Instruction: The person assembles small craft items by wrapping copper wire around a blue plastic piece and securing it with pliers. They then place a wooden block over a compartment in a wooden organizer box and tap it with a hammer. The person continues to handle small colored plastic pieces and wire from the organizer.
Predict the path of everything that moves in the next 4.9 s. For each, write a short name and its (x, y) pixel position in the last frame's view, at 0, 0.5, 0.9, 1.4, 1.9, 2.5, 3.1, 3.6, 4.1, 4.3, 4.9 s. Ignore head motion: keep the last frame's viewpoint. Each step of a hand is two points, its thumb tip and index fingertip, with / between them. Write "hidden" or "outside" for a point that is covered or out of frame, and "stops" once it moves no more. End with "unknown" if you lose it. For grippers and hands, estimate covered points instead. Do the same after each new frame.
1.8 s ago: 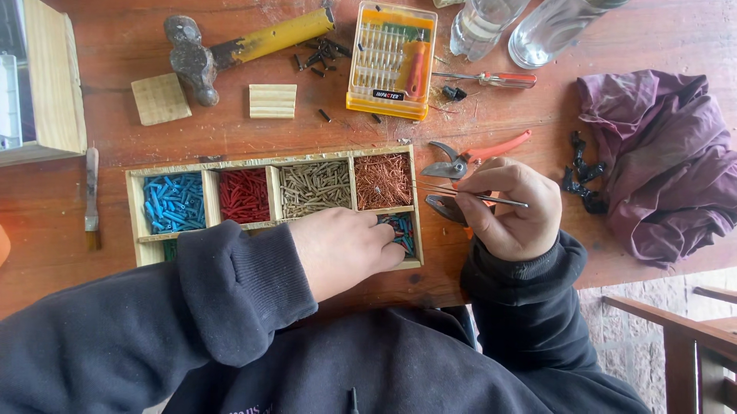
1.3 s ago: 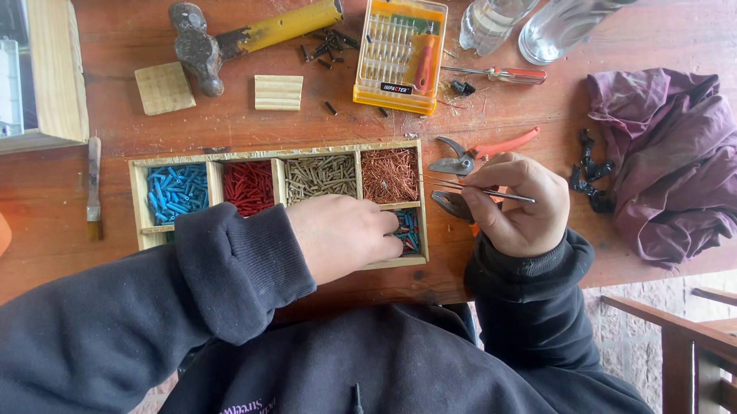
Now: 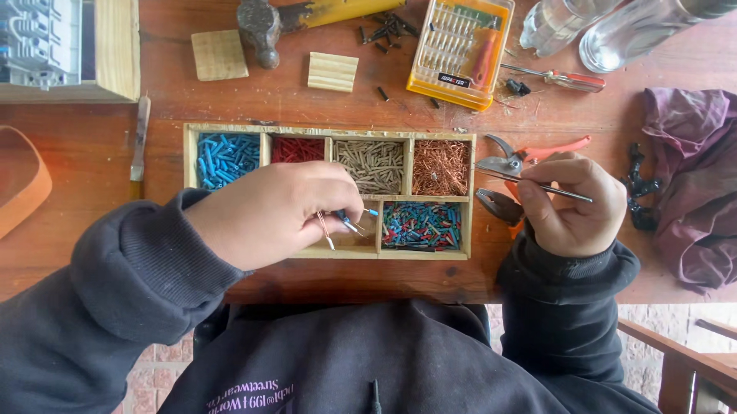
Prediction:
metal tweezers: (537, 186) (535, 184) (538, 187) (535, 203) (536, 206) (543, 212) hidden hidden hidden hidden hidden
short copper wire with blue plastic sleeve: (362, 210) (365, 230) (410, 233) hidden hidden hidden (359, 235) (351, 245) (345, 253) (343, 249) (348, 245)
left hand: (345, 228)/(352, 222) (363, 239)/(372, 235) (408, 241)/(415, 236) (425, 223)/(427, 227) (423, 222)/(416, 221) (425, 208)/(418, 210) (339, 227)/(336, 230) (324, 250)/(331, 232) (335, 231)/(337, 241) (330, 231)/(335, 245) (321, 234)/(331, 245)
right hand: (523, 175)/(530, 178) (520, 173)/(527, 176) (523, 176)/(529, 177) (511, 194)/(519, 189) (513, 198)/(516, 196) (543, 206)/(522, 202) (381, 270)/(383, 228) (349, 254)/(356, 248) (358, 251)/(359, 244) stops

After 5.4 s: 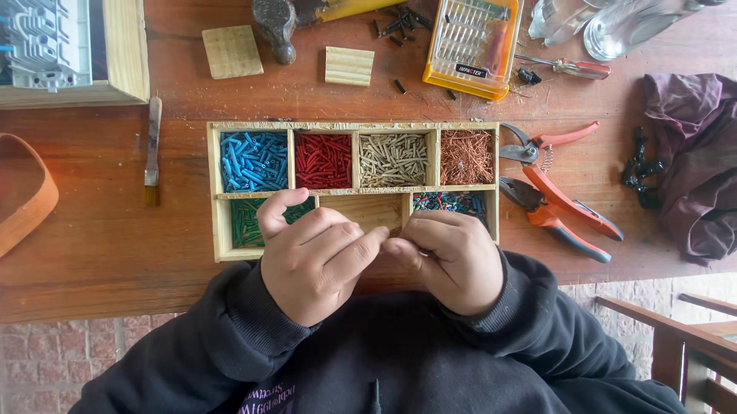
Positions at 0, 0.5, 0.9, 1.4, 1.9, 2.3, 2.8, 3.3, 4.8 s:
metal tweezers: hidden (429, 263) (475, 271) (478, 260) (481, 244) (483, 231) (462, 220) (442, 233) (441, 237)
short copper wire with blue plastic sleeve: (388, 239) (393, 240) (406, 250) (411, 247) (401, 231) (381, 216) (373, 202) (376, 211) (382, 219)
left hand: (364, 231)/(381, 237) (389, 239)/(383, 250) (397, 250)/(392, 260) (405, 252)/(410, 249) (399, 227)/(400, 227) (385, 220)/(377, 218) (373, 209)/(374, 193) (372, 209)/(382, 204) (380, 219)/(386, 213)
right hand: (392, 243)/(413, 255) (394, 245)/(405, 241) (424, 289)/(425, 239) (411, 256)/(411, 238) (403, 246)/(409, 218) (509, 224)/(447, 202) (437, 224)/(437, 213) (424, 237)/(424, 221) (421, 233)/(422, 233)

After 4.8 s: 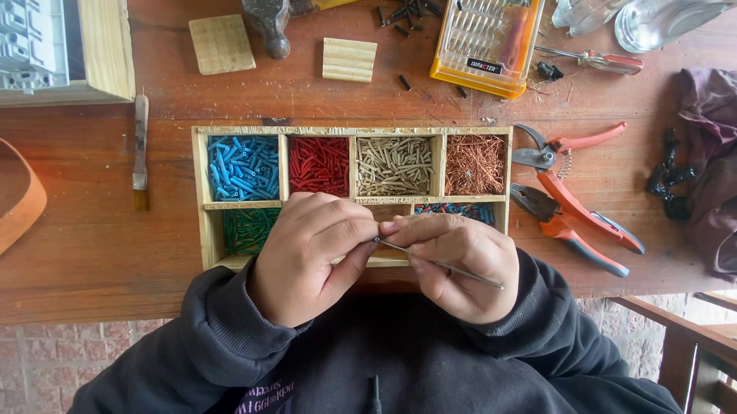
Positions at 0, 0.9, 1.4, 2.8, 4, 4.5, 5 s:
metal tweezers: (440, 263) (429, 271) (431, 277) (432, 265) (427, 271) (423, 277) (440, 264)
right hand: (418, 257)/(419, 258) (399, 255)/(403, 258) (400, 259)/(400, 260) (405, 254)/(406, 251) (398, 258)/(403, 257) (395, 260)/(394, 259) (413, 259)/(414, 258)

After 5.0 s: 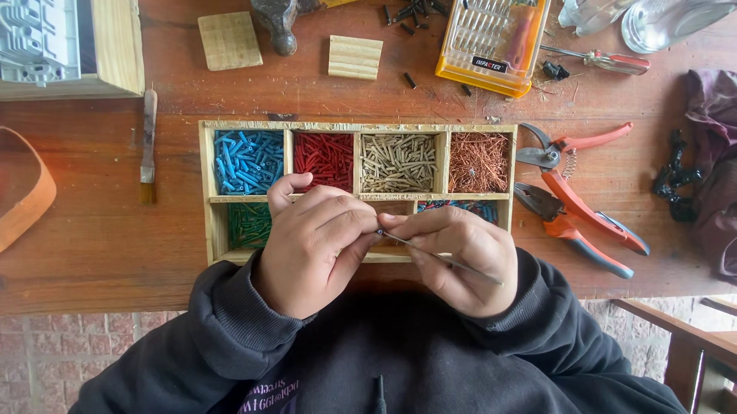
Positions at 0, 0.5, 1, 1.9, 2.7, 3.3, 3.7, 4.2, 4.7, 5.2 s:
metal tweezers: (442, 258) (443, 260) (435, 273) (464, 254) (410, 267) (408, 274) (406, 283) (421, 280) (425, 288) (405, 297)
short copper wire with blue plastic sleeve: (380, 232) (383, 236) (379, 238) (367, 219) (362, 229) (365, 229) (375, 235) (371, 250) (381, 250) (378, 246)
left hand: (375, 224)/(380, 231) (381, 228)/(383, 233) (379, 225)/(387, 229) (366, 213)/(388, 208) (368, 232)/(377, 232) (371, 228)/(373, 232) (371, 232)/(366, 237) (354, 234)/(366, 234) (372, 246)/(376, 251) (364, 231)/(355, 247)
right hand: (415, 253)/(417, 252) (415, 255)/(419, 256) (406, 256)/(403, 256) (425, 246)/(412, 243) (371, 249)/(382, 256) (372, 244)/(390, 257) (378, 248)/(384, 255) (378, 274)/(387, 248) (376, 262)/(394, 270) (373, 260)/(393, 262)

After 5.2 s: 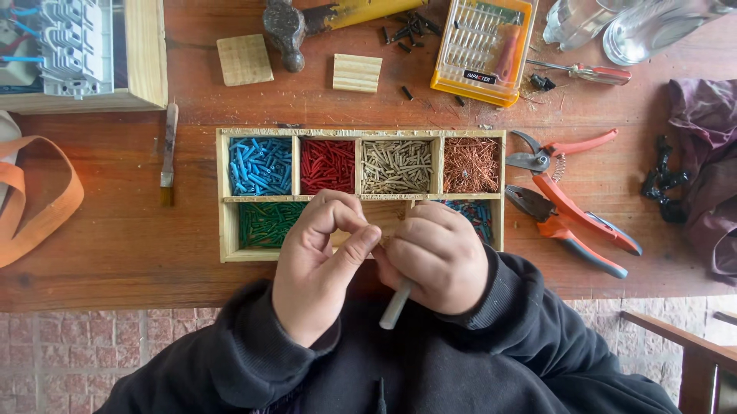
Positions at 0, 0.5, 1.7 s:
metal tweezers: (405, 287) (422, 276) (386, 259)
short copper wire with blue plastic sleeve: (380, 240) (375, 237) (364, 229)
left hand: (366, 227)/(359, 242) (377, 242)/(390, 240) (324, 200)/(326, 200)
right hand: (375, 253)/(394, 257) (382, 252)/(388, 254) (365, 250)/(388, 242)

